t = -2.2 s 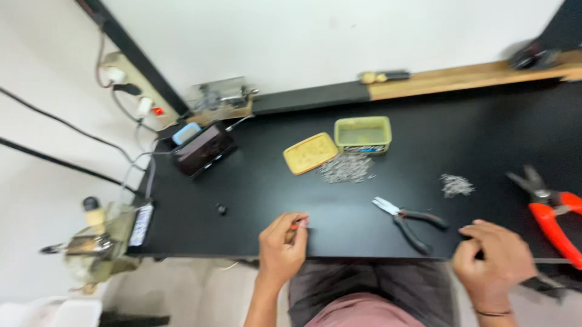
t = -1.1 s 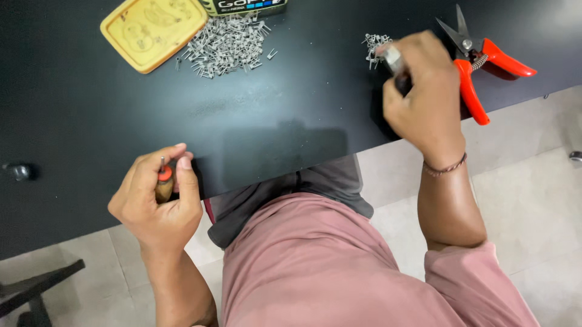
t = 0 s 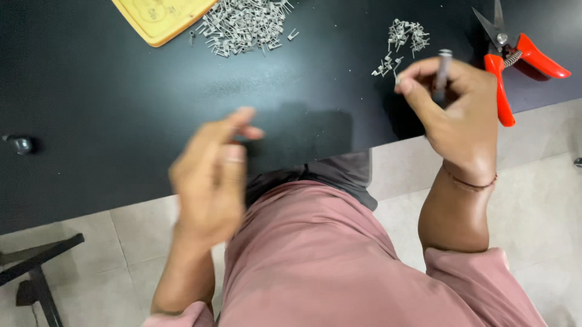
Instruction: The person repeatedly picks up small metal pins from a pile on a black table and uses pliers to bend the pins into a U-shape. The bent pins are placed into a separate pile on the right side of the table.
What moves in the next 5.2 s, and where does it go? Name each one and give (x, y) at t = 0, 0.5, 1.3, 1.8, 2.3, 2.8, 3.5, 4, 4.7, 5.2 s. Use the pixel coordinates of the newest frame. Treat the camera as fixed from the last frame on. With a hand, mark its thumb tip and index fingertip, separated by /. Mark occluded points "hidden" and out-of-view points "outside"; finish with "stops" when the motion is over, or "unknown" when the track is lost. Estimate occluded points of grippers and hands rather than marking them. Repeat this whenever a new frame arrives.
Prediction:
black-handled needle-nose pliers: (440, 87) (413, 114) (361, 129) (351, 128) (353, 126) (355, 129) (358, 127) (354, 126) (355, 129) (353, 132)
wooden-handled rod tool with orange collar: (235, 145) (244, 142) (258, 137) (265, 138) (268, 123) (257, 129) (272, 137) (264, 133) (268, 147) hidden
small coiled metal pin: (398, 80) (358, 120) (292, 101) (303, 102) (294, 89) (297, 99) (306, 108) (307, 109) (306, 116) (304, 120)
left hand: (234, 149)/(246, 114) (336, 139)/(344, 127) (288, 116)/(291, 90) (293, 120)/(294, 95) (277, 101)/(283, 91) (282, 117)/(291, 97) (291, 128)/(302, 107) (289, 118)/(295, 108) (290, 126)/(308, 106) (289, 125)/(305, 118)
right hand: (403, 78)/(400, 83) (364, 119)/(369, 115) (335, 131)/(329, 99) (322, 130)/(321, 104) (328, 129)/(323, 112) (330, 132)/(323, 116) (332, 131)/(328, 117) (329, 128)/(322, 113) (327, 133)/(322, 117) (324, 136)/(320, 121)

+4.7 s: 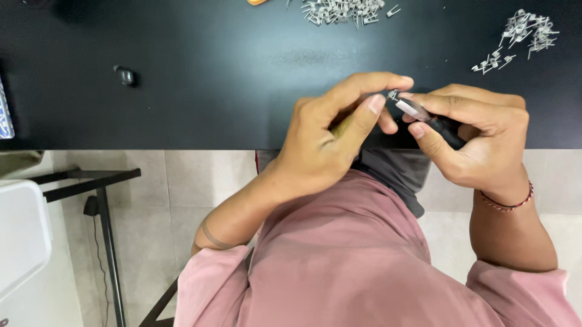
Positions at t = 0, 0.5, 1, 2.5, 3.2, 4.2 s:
black-handled needle-nose pliers: (435, 122) (430, 125) (423, 131) (453, 148) (459, 149) (435, 127)
wooden-handled rod tool with orange collar: (347, 118) hidden hidden (354, 141) (351, 158) (345, 120)
small coiled metal pin: (394, 94) (390, 98) (386, 94) (394, 131) (395, 128) (394, 102)
left hand: (378, 99)/(404, 82) (378, 99)/(396, 95) (370, 91)/(379, 84) (392, 137)/(383, 130) (382, 131)/(387, 108) (384, 103)/(390, 100)
right hand: (408, 118)/(407, 100) (404, 121)/(403, 104) (402, 130)/(399, 106) (423, 134)/(434, 114) (425, 146)/(433, 116) (407, 125)/(409, 99)

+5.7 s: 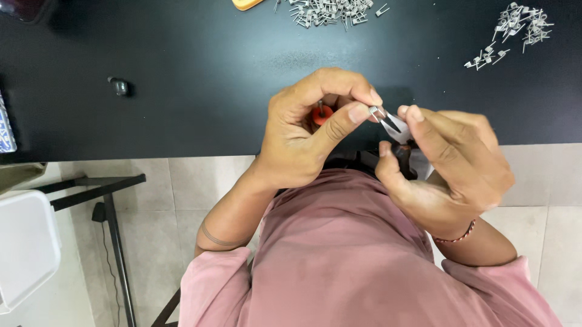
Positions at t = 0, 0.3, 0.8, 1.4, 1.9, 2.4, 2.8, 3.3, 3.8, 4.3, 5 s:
black-handled needle-nose pliers: (407, 147) (410, 145) (402, 146) (410, 143) (408, 136) (510, 89) (518, 71) (467, 111) (424, 116) (417, 118) (423, 113)
wooden-handled rod tool with orange collar: (320, 118) (325, 118) (323, 115) (325, 111) (322, 105) (339, 87) (357, 102) (379, 121) (331, 108) (337, 110) (342, 107)
small coiled metal pin: (375, 111) (379, 110) (375, 104) (376, 98) (377, 81) hidden hidden hidden hidden hidden hidden
small coiled metal pin: hidden hidden hidden hidden hidden hidden (484, 50) (421, 97) (374, 76) (386, 78) (380, 62)
left hand: (365, 106)/(370, 102) (370, 106)/(374, 104) (366, 103)/(371, 96) (366, 99)/(374, 90) (367, 83)/(374, 75) (348, 63)/(344, 22) (366, 87)/(391, 53) (405, 117)/(418, 86) (364, 92)/(372, 71) (369, 94)/(382, 74) (368, 76)/(374, 59)
right hand: (392, 130)/(411, 115) (403, 126)/(411, 117) (387, 132)/(403, 115) (397, 135)/(417, 112) (395, 126)/(413, 104) (496, 76)/(483, 66) (488, 50)/(492, 67) (417, 95)/(427, 96) (404, 112)/(411, 78) (407, 126)/(389, 103) (399, 112)/(407, 86)

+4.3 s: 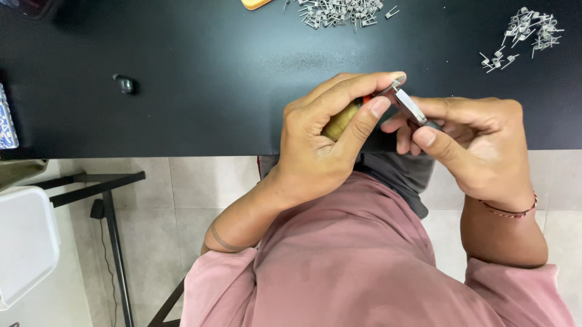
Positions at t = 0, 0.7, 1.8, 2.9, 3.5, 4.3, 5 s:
black-handled needle-nose pliers: (426, 124) (431, 120) (435, 115) (435, 120) (427, 126) (452, 149) (443, 151)
wooden-handled rod tool with orange collar: (347, 115) (351, 112) (361, 99) (346, 123) (344, 115) (357, 140) hidden
small coiled metal pin: (397, 84) (390, 68) (394, 73) (396, 90) (389, 94) (393, 124) (390, 125)
left hand: (381, 101)/(394, 81) (379, 82)/(385, 65) (380, 89)/(389, 71) (376, 101)/(396, 72) (379, 95)/(387, 87) (381, 124)/(392, 113) (379, 120)/(388, 117)
right hand: (415, 132)/(397, 109) (407, 118)/(416, 92) (412, 113)/(418, 89) (412, 117)/(419, 94) (404, 127)/(411, 104) (427, 137)/(438, 119) (425, 136)/(426, 125)

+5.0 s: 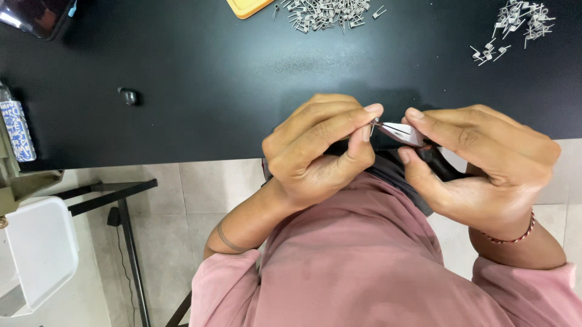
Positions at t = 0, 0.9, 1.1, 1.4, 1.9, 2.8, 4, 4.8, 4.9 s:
black-handled needle-nose pliers: (431, 145) (437, 147) (435, 144) (433, 145) (431, 141) (419, 133) (418, 101) (412, 142) (409, 143)
wooden-handled rod tool with orange collar: hidden hidden hidden hidden (337, 146) (323, 133) (330, 129) (315, 118) (316, 117)
small coiled metal pin: (375, 122) (378, 128) (375, 126) (377, 132) (372, 134) (366, 119) (377, 107) (361, 113) (365, 113)
left hand: (362, 118)/(368, 114) (369, 133)/(368, 122) (366, 129)/(364, 121) (365, 132)/(366, 124) (363, 138)/(361, 133) (358, 121)/(358, 113) (368, 111)/(376, 110) (352, 109)/(357, 105) (354, 109)/(359, 105)
right hand: (413, 131)/(412, 120) (414, 135)/(421, 118) (412, 132)/(421, 116) (411, 130)/(416, 121) (401, 131)/(409, 117) (392, 133)/(401, 107) (389, 119)/(401, 95) (389, 134)/(398, 112) (389, 134)/(401, 117)

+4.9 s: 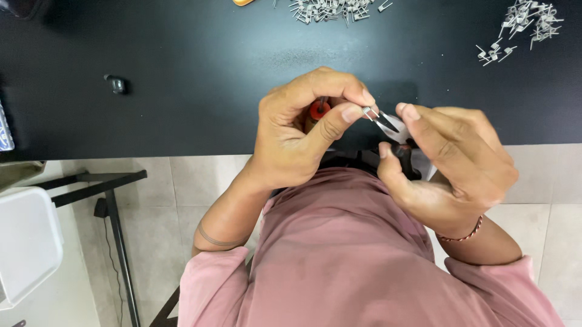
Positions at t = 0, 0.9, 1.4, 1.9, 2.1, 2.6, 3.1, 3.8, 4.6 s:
black-handled needle-nose pliers: (411, 144) (404, 143) (401, 153) (401, 146) (418, 147) (497, 104) (513, 72) (459, 106) (418, 115)
wooden-handled rod tool with orange collar: (317, 114) (320, 110) (320, 109) (323, 112) (319, 111) (301, 78) (327, 100) (376, 126) (328, 113)
small coiled metal pin: hidden hidden hidden hidden hidden hidden (481, 54) (404, 97) (373, 84)
left hand: (359, 107)/(363, 103) (359, 102)/(362, 94) (360, 102)/(362, 98) (363, 104)/(373, 100) (361, 102)/(371, 99) (316, 70)/(319, 11) (358, 96)/(360, 49) (396, 119)/(409, 92) (362, 97)/(369, 75)
right hand: (390, 133)/(405, 116) (386, 131)/(400, 114) (385, 141)/(405, 122) (385, 132)/(403, 113) (396, 139)/(426, 116) (479, 107)/(513, 74) (479, 60)/(490, 48) (410, 99)/(418, 96) (392, 113)/(400, 80)

